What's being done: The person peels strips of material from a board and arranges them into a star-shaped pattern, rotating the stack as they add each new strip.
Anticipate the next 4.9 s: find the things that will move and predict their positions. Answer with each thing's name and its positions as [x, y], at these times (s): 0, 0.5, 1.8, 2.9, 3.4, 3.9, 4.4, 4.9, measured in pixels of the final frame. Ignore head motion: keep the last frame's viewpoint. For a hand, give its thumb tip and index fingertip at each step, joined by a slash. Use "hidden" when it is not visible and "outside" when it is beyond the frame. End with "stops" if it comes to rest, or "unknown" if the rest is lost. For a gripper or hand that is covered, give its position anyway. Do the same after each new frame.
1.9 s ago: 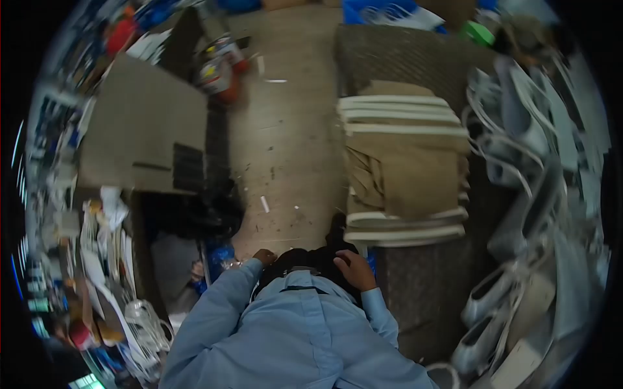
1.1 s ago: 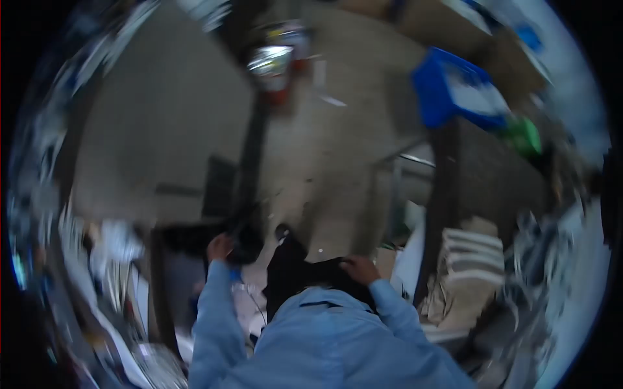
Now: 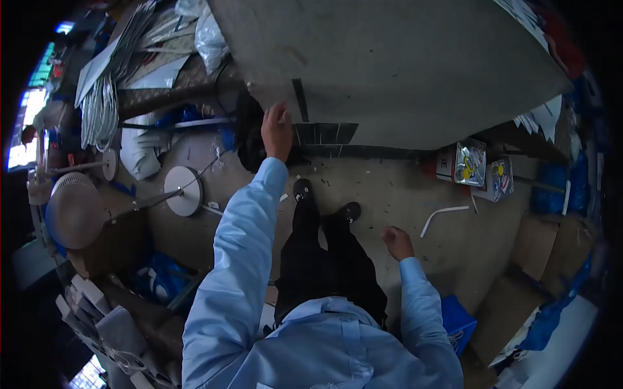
black speckled strip: [300, 100] [302, 94] [303, 142] [372, 162] [318, 156] [308, 161] [317, 148] [315, 133]
black speckled strip: hidden hidden [283, 127] [283, 127] [283, 127] [283, 127] [283, 127] [290, 139]
left hand: [289, 112]/[285, 103] [299, 88]/[288, 80] [298, 170]/[299, 168] [284, 127]/[272, 125] [286, 128]/[273, 126] [289, 125]/[279, 124] [294, 124]/[284, 124] [288, 132]/[285, 132]
right hand: [383, 235]/[386, 231] [358, 233]/[360, 229] [331, 95]/[320, 90] [353, 179]/[352, 175] [302, 167]/[302, 166] [302, 168]/[301, 170] [313, 157]/[313, 158] [313, 144]/[312, 135]

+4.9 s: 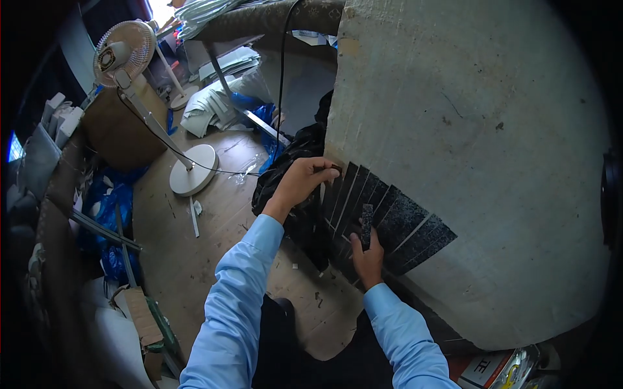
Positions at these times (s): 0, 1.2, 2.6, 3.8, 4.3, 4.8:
black speckled strip: [366, 230] [355, 236] [331, 246] [331, 269] [329, 259] [325, 256]
black speckled strip: [331, 194] [332, 187] [311, 241] [313, 288] [313, 289] [308, 286]
left hand: [335, 174]/[333, 173] [336, 168]/[332, 154] [297, 201]/[300, 199] [351, 194]/[339, 182] [357, 173]/[346, 164] [357, 173]/[348, 165]
right hand: [354, 236]/[362, 223] [350, 236]/[353, 232] [311, 248]/[313, 248] [316, 251]/[316, 253] [314, 253]/[315, 256] [311, 253]/[312, 257]

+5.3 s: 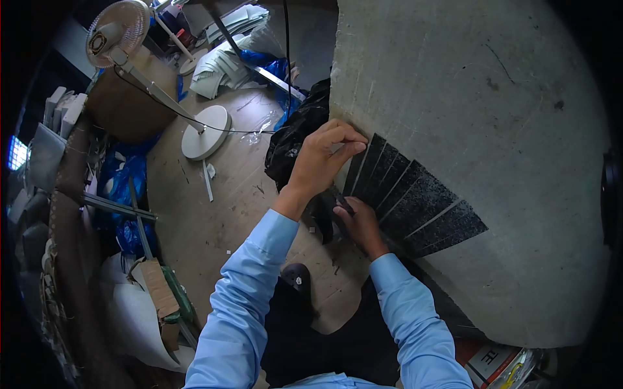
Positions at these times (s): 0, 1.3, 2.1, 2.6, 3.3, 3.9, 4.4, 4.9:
black speckled strip: [344, 203] hidden hidden hidden [303, 242] [285, 242] [283, 233] [267, 229]
black speckled strip: [324, 219] [304, 259] [298, 253] [284, 236] hidden hidden hidden hidden
black speckled strip: [353, 172] [326, 245] [324, 243] [305, 218] [298, 224] [285, 234] [286, 223] [269, 218]
left hand: [358, 147]/[359, 142] [312, 191]/[310, 188] [310, 186]/[307, 182] [273, 164]/[278, 164] [296, 186]/[315, 192] [280, 240]/[289, 242] [277, 219]/[291, 223] [261, 215]/[277, 215]
right hand: [334, 213]/[338, 205] [307, 230]/[308, 231] [303, 237]/[302, 233] [308, 227]/[304, 228] [304, 243]/[301, 244] [286, 242]/[291, 249] [297, 236]/[305, 236] [374, 149]/[365, 138]

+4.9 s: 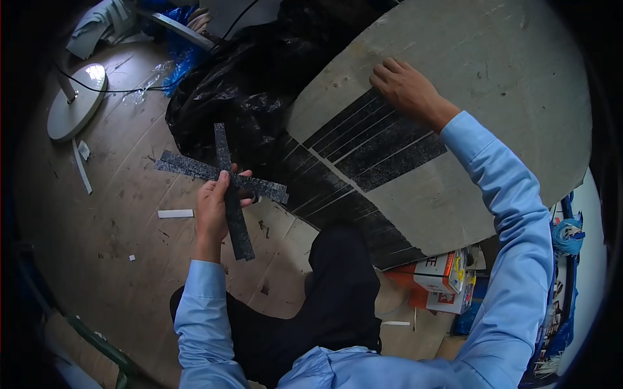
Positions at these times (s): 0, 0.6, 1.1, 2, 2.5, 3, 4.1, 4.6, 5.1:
black speckled strip: [231, 190] [229, 185] [236, 177] [235, 178] [252, 191] [263, 185] [267, 186] [272, 193] [368, 166]
black speckled strip: [222, 177] [220, 175] [232, 166] [235, 170] [253, 181] [265, 178] [267, 177] [271, 185] [363, 167]
black speckled strip: [403, 161] [403, 161] [403, 161] [403, 161] [403, 161] [403, 161] [403, 161] [401, 159] [432, 199]
left hand: [223, 169]/[239, 168] [223, 166]/[239, 167] [232, 159]/[247, 158] [230, 160]/[242, 155] [248, 173]/[258, 169] [256, 169]/[268, 166] [262, 169]/[273, 168] [269, 178]/[280, 178] [368, 165]/[373, 169]
right hand: [387, 88]/[378, 78] [390, 88]/[375, 72] [456, 161]/[463, 156] [431, 148]/[443, 161] [438, 163]/[440, 163] [376, 187]/[379, 184] [376, 176]/[386, 186] [374, 175]/[381, 183] [426, 211]/[417, 213]

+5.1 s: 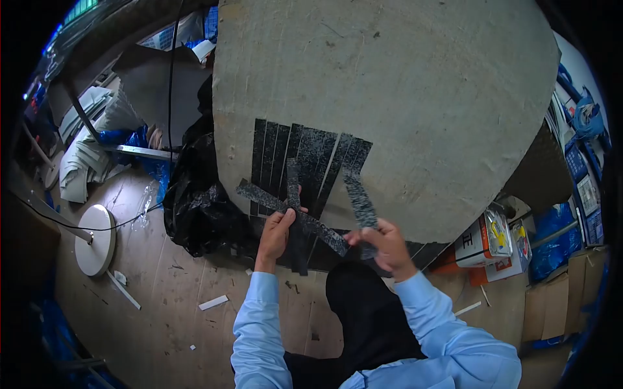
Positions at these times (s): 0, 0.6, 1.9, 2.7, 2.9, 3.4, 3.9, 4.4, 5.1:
black speckled strip: [294, 210] [272, 272] [254, 257] [299, 255] [302, 253] [299, 267] [288, 270] [290, 273] [281, 260]
black speckled strip: [362, 212] [254, 282] [258, 251] [300, 255] [305, 251] [300, 264] [292, 271] [293, 272] [279, 264]
black speckled strip: [357, 160] [357, 160] [357, 160] [357, 160] [357, 160] [357, 160] [357, 160] [334, 177] [351, 181]
left hand: [292, 211]/[303, 209] [277, 281]/[283, 285] [240, 254]/[246, 236] [288, 255]/[293, 240] [294, 251]/[299, 238] [288, 266]/[294, 252] [282, 271]/[287, 256] [281, 274]/[286, 260] [274, 261]/[277, 246]
right hand: [361, 229]/[355, 234] [317, 283]/[321, 285] [346, 152]/[350, 132] [340, 173]/[347, 164] [337, 176]/[343, 168] [327, 205]/[328, 197] [328, 212]/[329, 203] [311, 207]/[322, 206] [326, 249]/[327, 247]

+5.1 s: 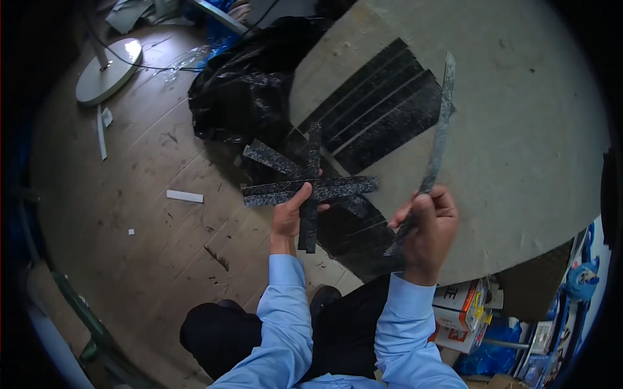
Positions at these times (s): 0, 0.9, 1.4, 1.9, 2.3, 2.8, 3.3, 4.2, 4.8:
black speckled strip: [311, 189] [302, 178] [251, 174] [265, 180] [261, 199] [268, 198] [276, 195] [299, 197] [253, 197]
black speckled strip: [434, 160] [305, 178] [251, 172] [269, 177] [265, 198] [267, 196] hidden hidden hidden
black speckled strip: [396, 139] [396, 139] [396, 139] [396, 139] [396, 139] [396, 130] [451, 182] [299, 195] hidden
left hand: [306, 184]/[315, 172] [291, 176]/[295, 157] [234, 169]/[247, 162] [252, 177]/[265, 171] [252, 197]/[263, 186] [262, 192]/[269, 178] [269, 193]/[275, 182] [292, 201]/[313, 203] [241, 197]/[263, 185]
right hand: [424, 196]/[421, 196] [308, 211]/[321, 226] [409, 157]/[413, 150] [393, 139]/[416, 142] [394, 140]/[418, 140] [400, 136]/[404, 135] [441, 190]/[443, 183] [310, 215]/[316, 212] [456, 85]/[458, 70]

